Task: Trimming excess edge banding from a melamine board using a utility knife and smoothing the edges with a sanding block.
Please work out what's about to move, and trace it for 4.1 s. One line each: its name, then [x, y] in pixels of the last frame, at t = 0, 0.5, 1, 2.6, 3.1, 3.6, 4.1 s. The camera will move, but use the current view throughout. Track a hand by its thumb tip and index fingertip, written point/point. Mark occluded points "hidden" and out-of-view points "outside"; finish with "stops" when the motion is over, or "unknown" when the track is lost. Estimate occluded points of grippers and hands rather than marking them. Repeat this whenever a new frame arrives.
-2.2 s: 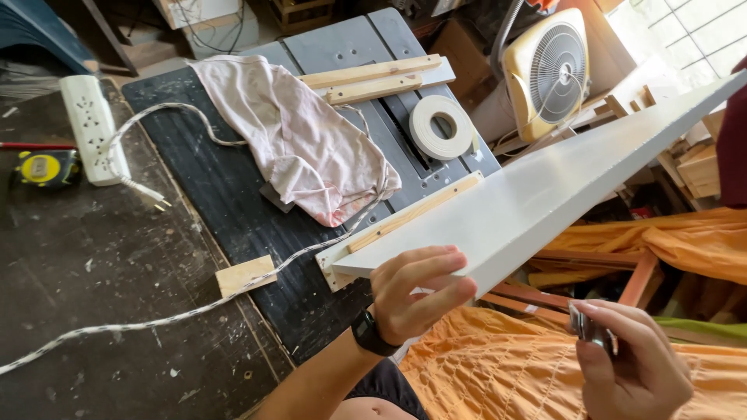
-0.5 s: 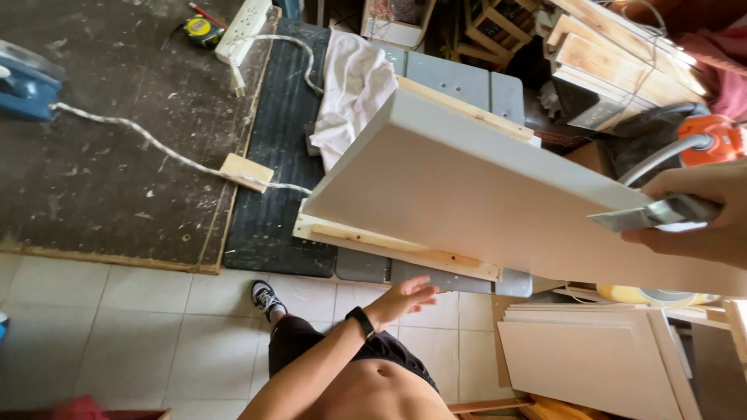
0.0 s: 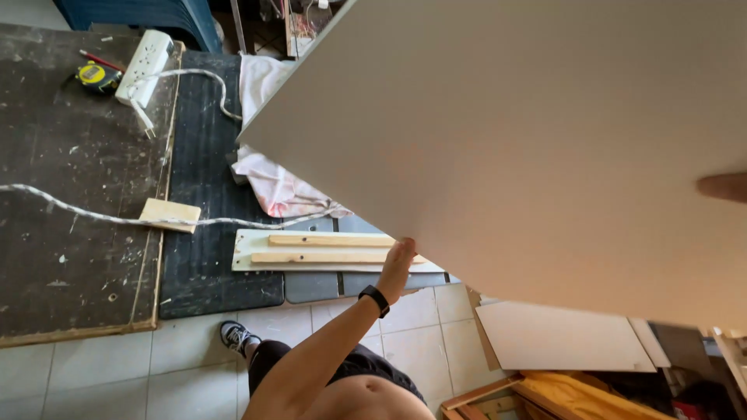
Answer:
white melamine board: [525, 146] [570, 234] [418, 241] [338, 220] [340, 210] stops
gray and black utility knife: [526, 237] [519, 265] [515, 283] outside outside [399, 419] [405, 412]
left hand: [411, 239]/[420, 237] [481, 133]/[458, 158] [392, 140]/[367, 148] [370, 182]/[345, 161] [375, 188]/[366, 156] [375, 196]/[368, 159] [377, 197]/[370, 160]

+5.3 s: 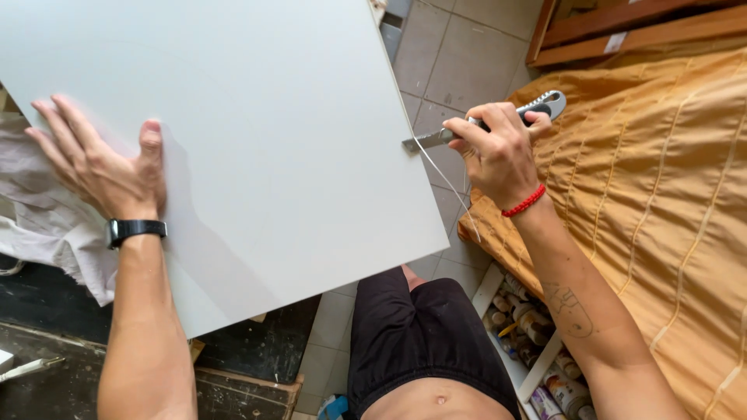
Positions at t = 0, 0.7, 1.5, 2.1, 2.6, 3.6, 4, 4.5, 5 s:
gray and black utility knife: [488, 123] outside outside [518, 240] [509, 250] [511, 247] [510, 248] [512, 248] [508, 236]
left hand: [153, 129]/[50, 99] [123, 97]/[28, 72] [117, 100]/[15, 77] [152, 125]/[67, 103] [138, 124]/[117, 150] [137, 128]/[110, 150] [135, 129]/[108, 148] [137, 129]/[108, 149] [144, 130]/[95, 128]
right hand: [455, 133]/[448, 127] outside outside [502, 244]/[493, 234] [479, 257]/[472, 245] [480, 255]/[473, 245] [479, 254]/[471, 246] [480, 254]/[472, 243] [476, 244]/[469, 234]

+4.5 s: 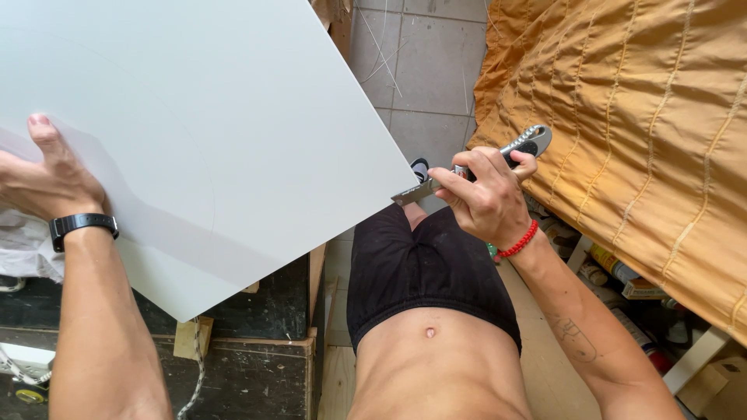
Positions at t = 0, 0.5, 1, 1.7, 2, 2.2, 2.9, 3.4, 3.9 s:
gray and black utility knife: [474, 168] [467, 156] [467, 153] [458, 139] [428, 88] [434, 99] [402, 46] outside outside
left hand: [31, 119]/[16, 148] [34, 119]/outside [31, 116]/outside [26, 115]/outside [21, 114]/outside [21, 113]/outside [8, 108]/outside outside outside
right hand: [436, 183]/[429, 171] [430, 172]/[425, 162] [427, 168]/[423, 158] [420, 153]/[415, 145] [387, 105]/[387, 98] [394, 118]/[393, 110] [363, 65]/[361, 59] outside outside

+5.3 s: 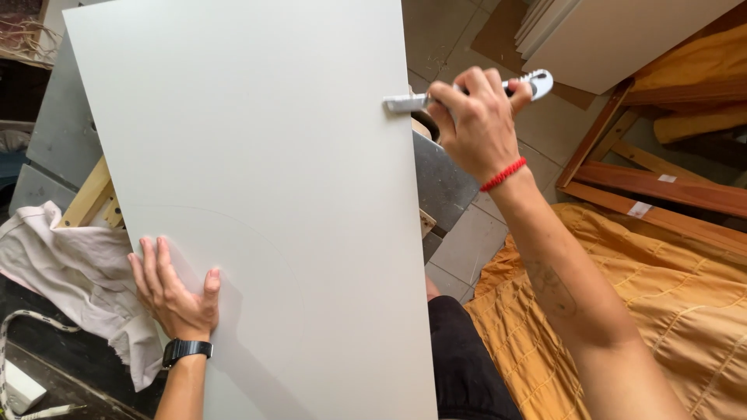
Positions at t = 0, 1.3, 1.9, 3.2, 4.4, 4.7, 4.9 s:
gray and black utility knife: [469, 94] [463, 30] [467, 20] [530, 32] outside outside outside
left hand: [214, 273]/[160, 240] [212, 269]/[159, 238] [212, 267]/[159, 236] [209, 269]/[157, 238] outside outside outside
right hand: [436, 99]/[431, 100] [429, 38]/[421, 40] [429, 27]/[425, 27] [494, 27]/[495, 17] outside outside outside

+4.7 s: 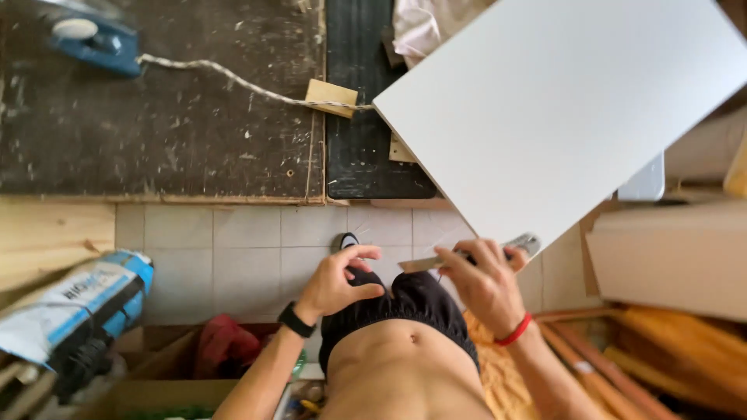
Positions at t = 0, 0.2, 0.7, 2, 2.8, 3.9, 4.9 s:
gray and black utility knife: [472, 257] [476, 282] [435, 298] [266, 169] [232, 134] [195, 131] [205, 141]
small wooden block: [331, 98] [331, 98] [331, 98] [318, 89] [275, 64] [232, 61] [239, 67]
left hand: [386, 293]/[379, 253] [432, 305]/[416, 301] [399, 317]/[382, 319] [268, 181]/[273, 160] [225, 144]/[237, 140] [187, 137]/[204, 127] [197, 149]/[214, 140]
right hand: [443, 269]/[440, 257] [444, 293]/[431, 290] [412, 319]/[401, 312] [317, 92]/[323, 72] [268, 84]/[271, 27] [235, 99]/[223, 38] [249, 107]/[235, 50]

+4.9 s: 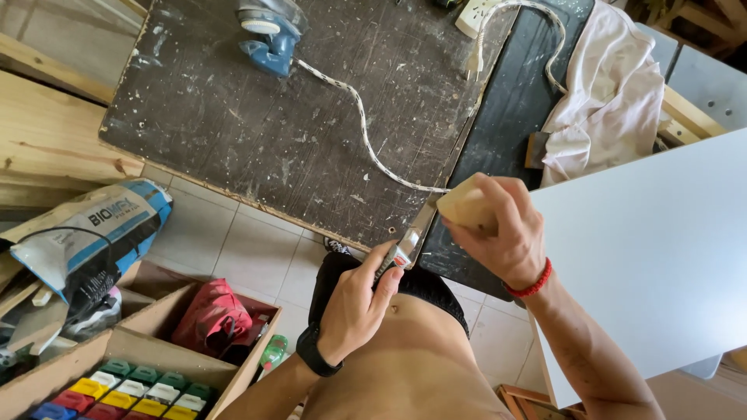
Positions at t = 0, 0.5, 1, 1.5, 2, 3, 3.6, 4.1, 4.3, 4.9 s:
gray and black utility knife: [398, 253] [394, 259] [384, 261] [327, 285] [294, 290] [322, 298] [351, 256] [478, 362] [493, 373] [387, 216]
small wooden block: [467, 204] [453, 218] [472, 193] [472, 138] [359, 220] [453, 135] [449, 150] stops
left hand: [397, 269]/[398, 247] [392, 277]/[395, 254] [380, 278]/[386, 254] [316, 269]/[337, 303] [292, 280]/[287, 320] [312, 278]/[331, 312] [347, 270]/[357, 264] [475, 378]/[479, 375] [491, 373]/[490, 368] [374, 225]/[377, 215]
right hand: [445, 228]/[472, 189] [442, 228]/[467, 193] [452, 206]/[483, 171] [454, 147]/[479, 123] [330, 263]/[342, 192] [438, 139]/[462, 121] [418, 261]/[401, 245] [489, 387]/[485, 368] [512, 414]/[519, 384] [519, 219]/[502, 200]

